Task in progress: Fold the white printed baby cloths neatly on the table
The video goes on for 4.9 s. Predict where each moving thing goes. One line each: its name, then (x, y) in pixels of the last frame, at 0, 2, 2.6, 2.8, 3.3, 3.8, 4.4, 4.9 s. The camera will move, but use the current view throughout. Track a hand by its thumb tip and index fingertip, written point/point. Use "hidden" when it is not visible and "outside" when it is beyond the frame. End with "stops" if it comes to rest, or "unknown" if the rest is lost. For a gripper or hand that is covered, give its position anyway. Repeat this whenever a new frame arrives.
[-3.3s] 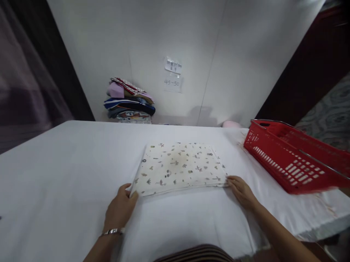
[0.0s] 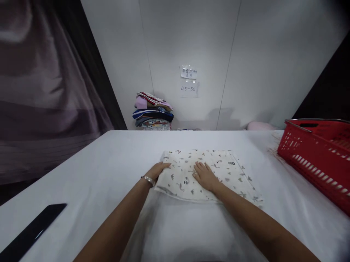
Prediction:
white printed baby cloth: (208, 173) (229, 172) (218, 177) (202, 184) (200, 181) (200, 182) (202, 179) (203, 179)
left hand: (172, 164)/(173, 165) (230, 184)/(226, 176) (204, 169)/(197, 159) (186, 171)/(184, 164) (212, 205)/(209, 189) (220, 236)/(216, 216) (215, 225)/(215, 225) (221, 223)/(215, 214)
right hand: (193, 173)/(193, 165) (242, 167)/(245, 165) (231, 175)/(235, 168) (227, 183)/(228, 172) (220, 168)/(219, 163) (228, 166)/(232, 169) (230, 164)/(231, 164) (233, 174)/(232, 175)

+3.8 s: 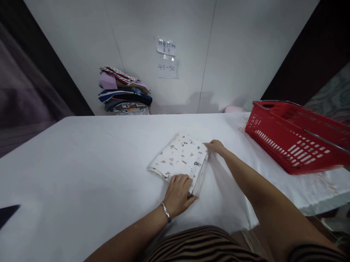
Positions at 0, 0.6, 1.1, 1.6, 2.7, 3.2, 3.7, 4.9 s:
left hand: (198, 199)/(195, 185) (193, 192)/(194, 192) (199, 189)/(194, 183) (189, 176)/(189, 178) (197, 193)/(198, 187) (193, 192)/(194, 193) (196, 198)/(197, 192) (153, 171)/(154, 165)
right hand: (205, 144)/(209, 147) (207, 143)/(208, 143) (209, 150)/(209, 151) (200, 172)/(204, 175) (204, 163)/(207, 167) (207, 151)/(209, 156) (208, 149)/(210, 148) (187, 199)/(179, 187)

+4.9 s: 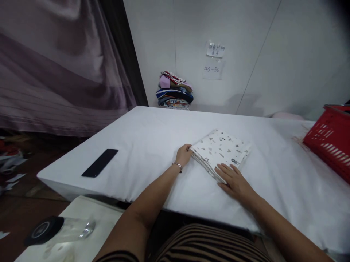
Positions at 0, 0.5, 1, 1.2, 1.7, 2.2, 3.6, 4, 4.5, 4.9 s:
left hand: (192, 151)/(193, 147) (189, 150)/(191, 147) (218, 166)/(219, 158) (218, 165)/(219, 157) (225, 181)/(233, 174) (226, 184)/(231, 175) (222, 184)/(232, 177) (195, 160)/(202, 153) (194, 152)/(195, 142) (190, 146)/(193, 142)
right hand: (220, 182)/(214, 169) (221, 182)/(213, 173) (226, 187)/(218, 175) (245, 162)/(240, 157) (245, 141)/(247, 144) (244, 144)/(247, 147) (231, 162)/(229, 153) (230, 173)/(224, 163) (220, 184)/(214, 171) (220, 182)/(214, 171)

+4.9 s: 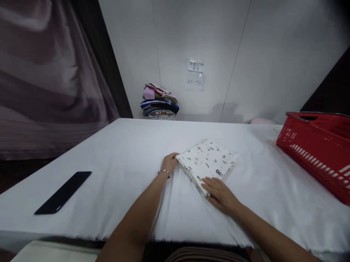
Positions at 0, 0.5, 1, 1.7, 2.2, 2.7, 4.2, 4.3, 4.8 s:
white printed baby cloth: (207, 162) (207, 163) (204, 166) (206, 166) (205, 148) (202, 168) (200, 175) stops
left hand: (176, 159)/(180, 155) (181, 155)/(184, 149) (197, 167)/(193, 157) (188, 158)/(183, 153) (185, 144)/(181, 142) (177, 177)/(183, 179) (176, 198)/(184, 192) (176, 199)/(184, 192) (176, 167)/(173, 164)
right hand: (209, 198)/(201, 186) (207, 199)/(200, 183) (204, 150)/(207, 143) (216, 150)/(218, 146) (223, 136)/(221, 135) (226, 160)/(222, 156) (196, 168)/(189, 170) (193, 169)/(184, 164) (200, 167)/(195, 158)

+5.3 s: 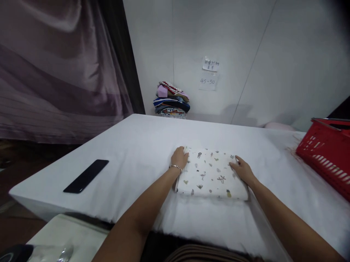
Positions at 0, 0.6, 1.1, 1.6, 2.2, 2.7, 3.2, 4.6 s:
white printed baby cloth: (211, 173) (212, 174) (230, 170) (233, 169) (217, 160) stops
left hand: (187, 153)/(185, 149) (191, 156)/(184, 154) (203, 164)/(197, 162) (212, 164)/(208, 161) (196, 168)/(195, 170) (196, 174)/(194, 177) (195, 175)/(194, 179) (196, 178)/(196, 178)
right hand: (231, 162)/(235, 156) (233, 171)/(239, 163) (242, 147)/(242, 140) (249, 164)/(262, 159) (227, 155)/(227, 151) (201, 174)/(200, 175) (201, 176)/(200, 176) (204, 176)/(200, 174)

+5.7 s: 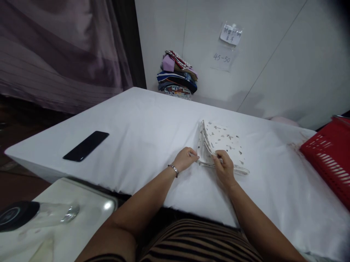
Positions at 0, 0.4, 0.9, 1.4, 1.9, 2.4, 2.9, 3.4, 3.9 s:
left hand: (198, 157)/(195, 157) (200, 158)/(197, 158) (200, 156)/(197, 158) (201, 156)/(197, 157) (200, 153)/(197, 157) (200, 154)/(197, 152) (195, 150)/(194, 146) (205, 158)/(200, 160) (203, 154)/(198, 158)
right hand: (214, 156)/(214, 156) (213, 156)/(212, 156) (211, 156)/(211, 156) (208, 157)/(207, 156) (207, 157)/(206, 156) (202, 160)/(203, 153) (212, 152)/(212, 151) (223, 143)/(222, 141) (222, 147)/(219, 144)

